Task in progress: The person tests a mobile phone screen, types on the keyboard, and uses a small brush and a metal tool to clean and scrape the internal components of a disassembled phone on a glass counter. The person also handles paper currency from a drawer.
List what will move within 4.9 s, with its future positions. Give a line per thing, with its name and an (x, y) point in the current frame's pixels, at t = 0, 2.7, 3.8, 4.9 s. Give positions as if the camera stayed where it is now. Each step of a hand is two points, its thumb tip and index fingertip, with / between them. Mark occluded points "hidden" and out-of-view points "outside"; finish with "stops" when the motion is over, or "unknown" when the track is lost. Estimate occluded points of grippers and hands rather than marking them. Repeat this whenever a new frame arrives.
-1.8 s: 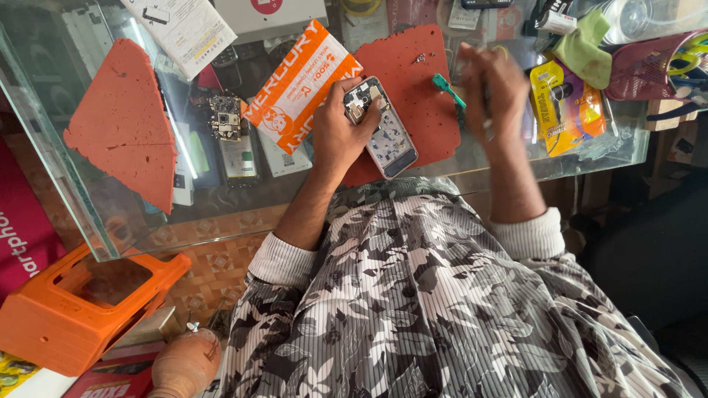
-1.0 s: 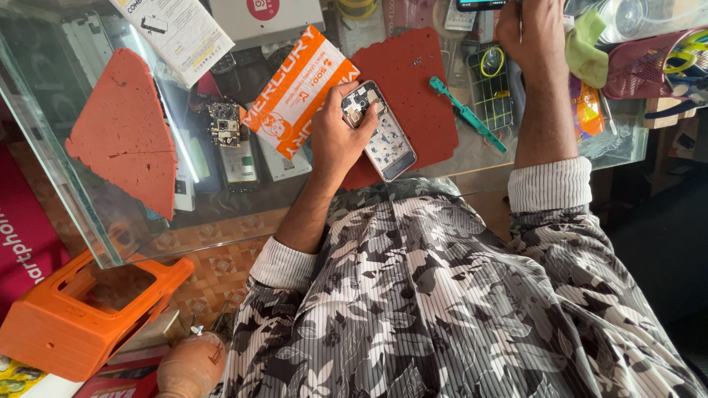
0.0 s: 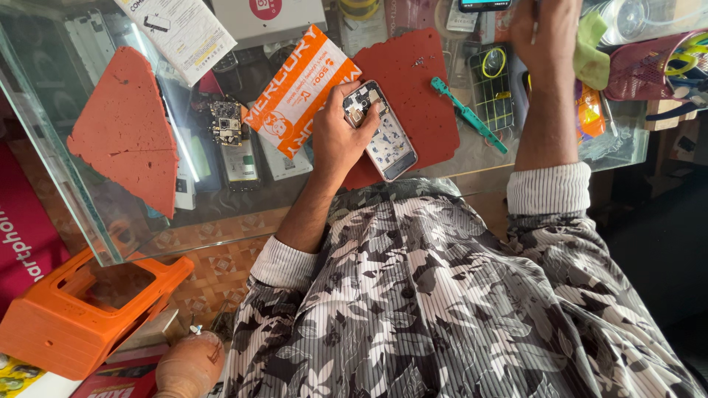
metal tweezers: (537, 13) hidden (496, 69) (433, 130)

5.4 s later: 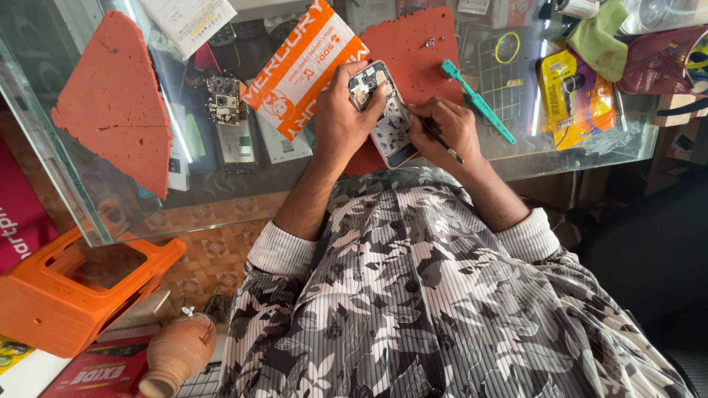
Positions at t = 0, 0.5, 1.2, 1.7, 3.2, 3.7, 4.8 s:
metal tweezers: (436, 135) (433, 134) (417, 102) (412, 98) (584, 13) (432, 111) (426, 96)
right hand: (414, 120)/(418, 113) (410, 117)/(413, 108) (394, 83)/(396, 74) (389, 80)/(395, 74) outside (410, 91)/(412, 82) (406, 84)/(413, 71)

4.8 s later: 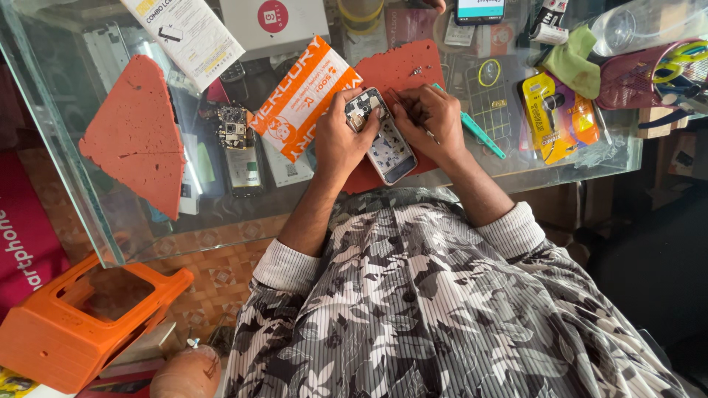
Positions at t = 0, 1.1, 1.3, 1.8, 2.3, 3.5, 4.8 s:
metal tweezers: (417, 117) (415, 119) (415, 117) (416, 118) (416, 119) (533, 42) (515, 36)
right hand: (398, 108)/(404, 96) (398, 107)/(404, 102) (398, 107)/(404, 103) (398, 108)/(404, 102) (398, 109)/(402, 102) (521, 33)/(533, 7) (509, 40)/(518, 10)

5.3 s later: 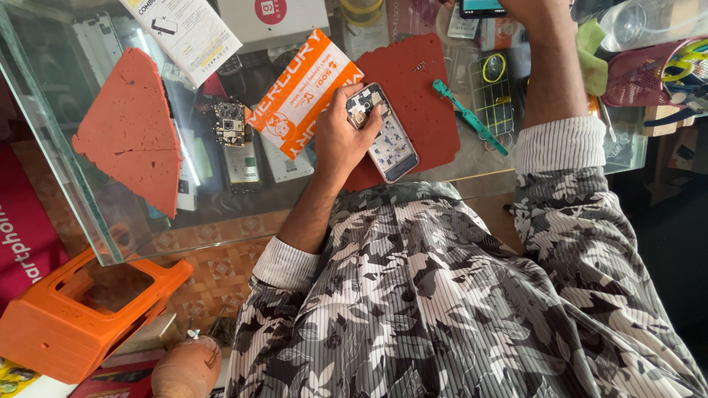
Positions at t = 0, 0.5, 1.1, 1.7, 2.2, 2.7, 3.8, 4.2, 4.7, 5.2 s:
metal tweezers: (540, 21) (558, 13) (426, 125) (434, 119) (409, 94) stops
blue smartphone with lit screen: (481, 7) (481, 7) (481, 7) (481, 7) outside outside (489, 160) (519, 164) (634, 205) (678, 152)
left hand: (380, 107)/(363, 87) (378, 108)/(361, 88) (377, 106)/(358, 86) (374, 109)/(355, 80) (372, 112)/(357, 86) (381, 117)/(370, 101) (436, 119)/(504, 153) (470, 130)/(513, 168) (573, 219)/(567, 204) (541, 235)/(548, 206)

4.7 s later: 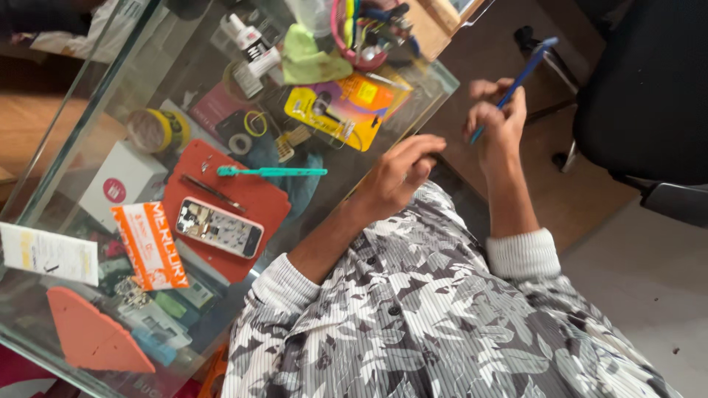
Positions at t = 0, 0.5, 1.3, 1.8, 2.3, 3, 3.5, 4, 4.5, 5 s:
disassembled phone: (219, 228) (219, 228) (219, 228) (219, 228) (219, 228) (219, 228) (230, 212) (234, 213) (245, 212) (242, 217)
metal tweezers: (212, 192) (212, 192) (212, 192) (212, 192) (212, 192) (212, 192) (212, 192) (214, 176) (232, 191) (253, 199)
blue smartphone with lit screen: (513, 88) outside hidden hidden hidden hidden hidden hidden hidden hidden
left hand: (428, 171)/(437, 145) (440, 186)/(427, 157) (434, 181)/(420, 158) (430, 180)/(415, 157) (416, 205)/(401, 186) (253, 216)/(243, 214) (250, 199)/(180, 209) (246, 193)/(178, 205) (256, 186)/(195, 197) (226, 199)/(219, 197)
right hand: (479, 109)/(494, 84) (527, 7)/outside (457, 23)/outside outside outside outside (353, 95)/(340, 86) (249, 175)/(249, 166) (262, 174)/(259, 172) (252, 188)/(243, 177)

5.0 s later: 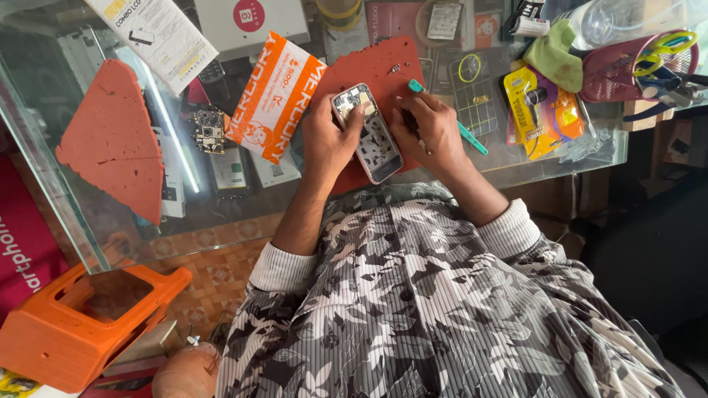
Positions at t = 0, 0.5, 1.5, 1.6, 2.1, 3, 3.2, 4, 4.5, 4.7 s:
disassembled phone: (367, 133) (366, 135) (365, 134) (365, 132) (365, 133) (366, 133) (372, 133) (422, 107) stops
metal tweezers: (413, 126) (395, 130) (393, 127) (393, 126) (391, 125) (391, 121) (425, 116) hidden hidden hidden
folded banknotes: hidden hidden hidden hidden hidden hidden hidden (554, 90) (644, 172) (619, 147)
left hand: (362, 107)/(351, 101) (362, 108)/(353, 102) (360, 107)/(352, 100) (360, 107)/(351, 100) (359, 106)/(351, 101) (360, 105)/(351, 100) (362, 107)/(342, 94) (473, 140)/(458, 115) (547, 193)/(526, 165) (546, 192)/(529, 168)
right hand: (394, 116)/(397, 102) (380, 113)/(379, 105) (377, 111)/(377, 105) (377, 110)/(376, 104) (375, 110)/(378, 104) (374, 106)/(376, 98) (411, 89)/(410, 73) (582, 77)/(552, 90) (640, 169)/(633, 166) (620, 149)/(605, 154)

